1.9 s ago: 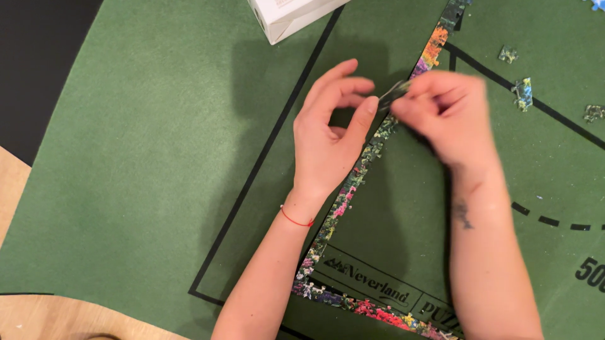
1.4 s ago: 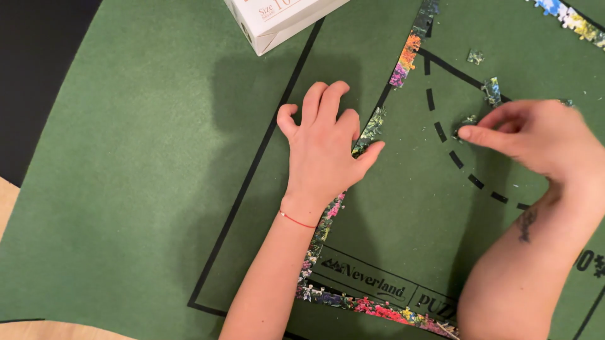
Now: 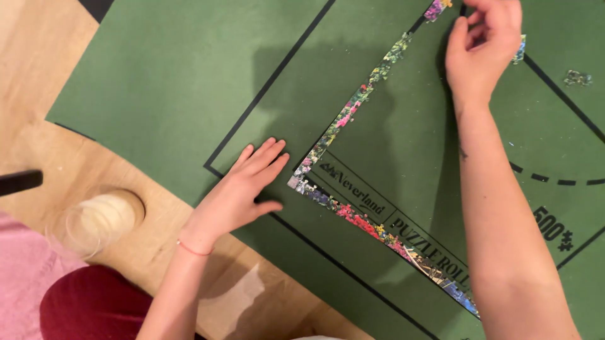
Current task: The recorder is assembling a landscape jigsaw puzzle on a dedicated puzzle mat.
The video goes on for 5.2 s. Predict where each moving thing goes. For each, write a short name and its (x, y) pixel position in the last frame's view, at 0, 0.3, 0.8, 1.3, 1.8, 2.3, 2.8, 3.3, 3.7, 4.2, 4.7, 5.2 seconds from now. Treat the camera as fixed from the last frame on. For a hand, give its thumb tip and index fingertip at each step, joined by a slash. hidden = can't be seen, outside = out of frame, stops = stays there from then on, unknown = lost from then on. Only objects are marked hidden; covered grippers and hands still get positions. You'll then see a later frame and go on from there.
green and pink puzzle border strip: (352, 107) (352, 107) (352, 107) (366, 99) (368, 96) (356, 107) (365, 95) (366, 91) (370, 98) (375, 115) stops
orange and purple puzzle border strip: (441, 3) (441, 3) (441, 3) (441, 3) (441, 3) (441, 3) (441, 3) (441, 3) (441, 3) (441, 3) (441, 3) outside
left hand: (279, 210)/(290, 154) (295, 193)/(303, 161) (300, 184)/(304, 154) (349, 163)/(345, 116) (350, 160)/(344, 117) (340, 150)/(340, 125) (337, 148)/(339, 122) (345, 160)/(342, 116) (338, 155)/(340, 124) (341, 156)/(341, 118) (398, 93)/(398, 41) (424, 67)/(417, 8)
right hand: (466, 26)/(466, 9) (474, 20)/(475, 6) (429, 46)/(433, 10) (419, 57)/(408, 33) (430, 42)/(417, 26) (368, 113)/(353, 100) (379, 122)/(355, 107) (370, 139)/(359, 104) (377, 142)/(365, 108) (379, 140)/(366, 107) (471, 28)/outside (456, 8)/outside

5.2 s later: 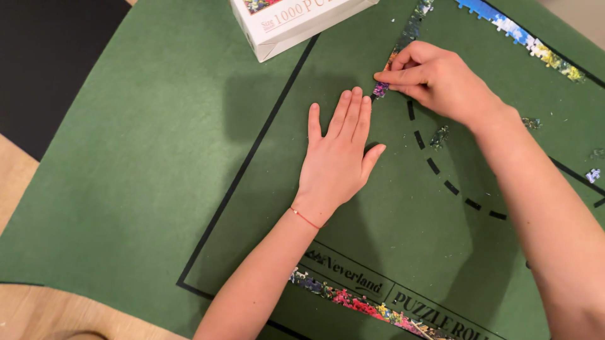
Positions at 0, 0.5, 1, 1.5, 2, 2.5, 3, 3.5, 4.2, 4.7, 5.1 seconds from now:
yellow-green puzzle piece with pale lavender back: (593, 176) (593, 176) (593, 176) (593, 176) (597, 176) (530, 152) (390, 161) (407, 154) (420, 153) (387, 135) (388, 133)
orange and purple puzzle border strip: (391, 62) (408, 90) stops
left hand: (381, 147)/(363, 98) (383, 146)/(366, 96) (364, 152)/(361, 103) (336, 151)/(341, 107) (327, 149)/(336, 115) (362, 156)/(373, 128) (365, 168)/(377, 140) (368, 171)/(377, 141) stops
right hand: (397, 89)/(377, 77) (453, 94)/(458, 68) (514, 137)/(505, 167) outside outside (526, 159)/(545, 159) (431, 154)/(432, 151) (418, 159)/(422, 158) (426, 157)/(432, 155) (398, 135)/(399, 130) (398, 134)/(398, 126)

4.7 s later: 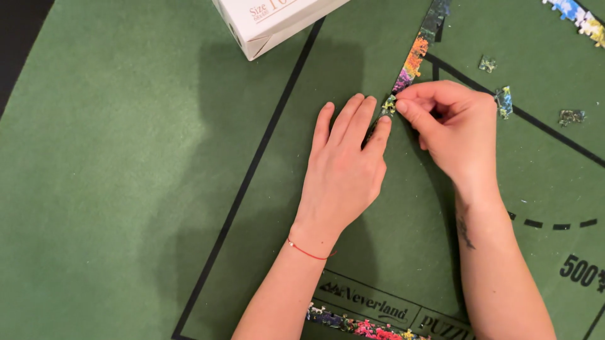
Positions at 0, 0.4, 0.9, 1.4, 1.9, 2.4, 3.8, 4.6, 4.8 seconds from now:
yellow-green puzzle piece with pale lavender back: (389, 104) (391, 101) (394, 102) (389, 109) (555, 114) (508, 123) hidden hidden hidden
blue and green two-piece puzzle segment: (504, 101) (504, 101) (504, 101) (504, 101) (504, 101) (504, 101) (527, 97) stops
small dark green puzzle piece: (487, 64) (487, 64) (487, 64) (487, 64) (487, 64) (487, 64) (487, 64) (501, 55) (424, 89)
right hand: (403, 103)/(403, 97) (403, 102)/(404, 92) (407, 107)/(415, 102) (401, 115)/(415, 111) (573, 108)/(571, 101) (522, 119)/(524, 125) (500, 117)/(522, 95) (496, 66)/(508, 52) (439, 89)/(437, 77)

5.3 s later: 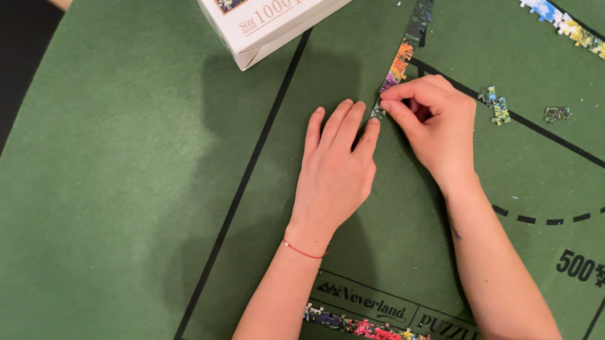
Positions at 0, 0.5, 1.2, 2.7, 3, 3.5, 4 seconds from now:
left hand: (366, 152)/(371, 122) (370, 145)/(374, 109) (373, 146)/(375, 108) (376, 145)/(375, 107) (374, 144)/(375, 107) (378, 152)/(379, 113) (376, 153)/(376, 112)
right hand: (387, 103)/(390, 93) (415, 91)/(410, 67) (398, 90)/(396, 82) (396, 103)/(385, 85) (395, 102)/(385, 85) (393, 104)/(384, 84) (396, 98)/(388, 81)

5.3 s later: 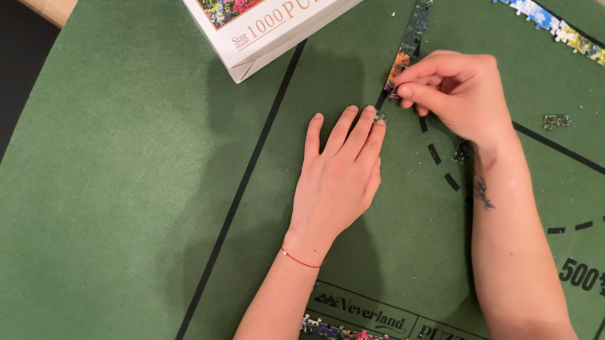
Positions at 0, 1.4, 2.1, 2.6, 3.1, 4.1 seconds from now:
small dark green puzzle piece: (394, 95) (422, 188) stops
dark brown-green puzzle segment: (557, 122) (557, 122) (557, 122) (557, 122) (557, 122) (411, 174)
left hand: (375, 159)/(377, 121) (371, 159)/(374, 127) (375, 162)/(379, 135) (373, 163)/(379, 133) (372, 160)/(379, 133) (393, 172)/(399, 172)
right hand: (403, 88)/(401, 78) (392, 94)/(418, 104) (386, 132)/(394, 122) (437, 197)/(450, 179) (551, 146)/(566, 121) (440, 180)/(439, 163)

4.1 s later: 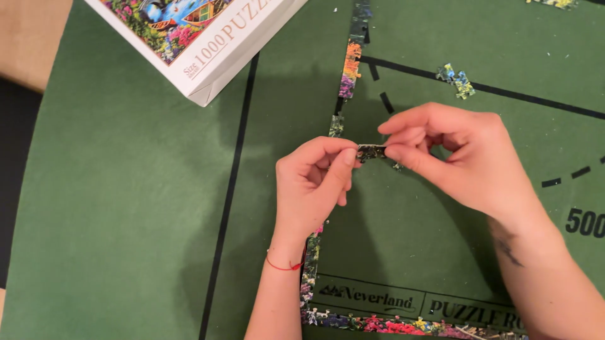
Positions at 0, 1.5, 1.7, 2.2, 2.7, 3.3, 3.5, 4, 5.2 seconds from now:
dark brown-green puzzle segment: (372, 151) (336, 108) (341, 105) (335, 110) (333, 110) (326, 109) stops
left hand: (349, 153)/(356, 151) (329, 145)/(320, 123) (329, 148)/(321, 126) (328, 146)/(320, 126) (329, 148)/(321, 126) (336, 150)/(321, 117) (337, 150)/(321, 120) (335, 150)/(320, 115) (333, 148)/(320, 113)
right hand: (395, 151)/(390, 134) (344, 108)/(349, 110) (349, 102)/(358, 106) (344, 108)/(354, 108) (342, 107)/(355, 107) (340, 108)/(350, 107) (351, 99)/(357, 101) (350, 101)/(332, 90) (363, 98)/(328, 90)

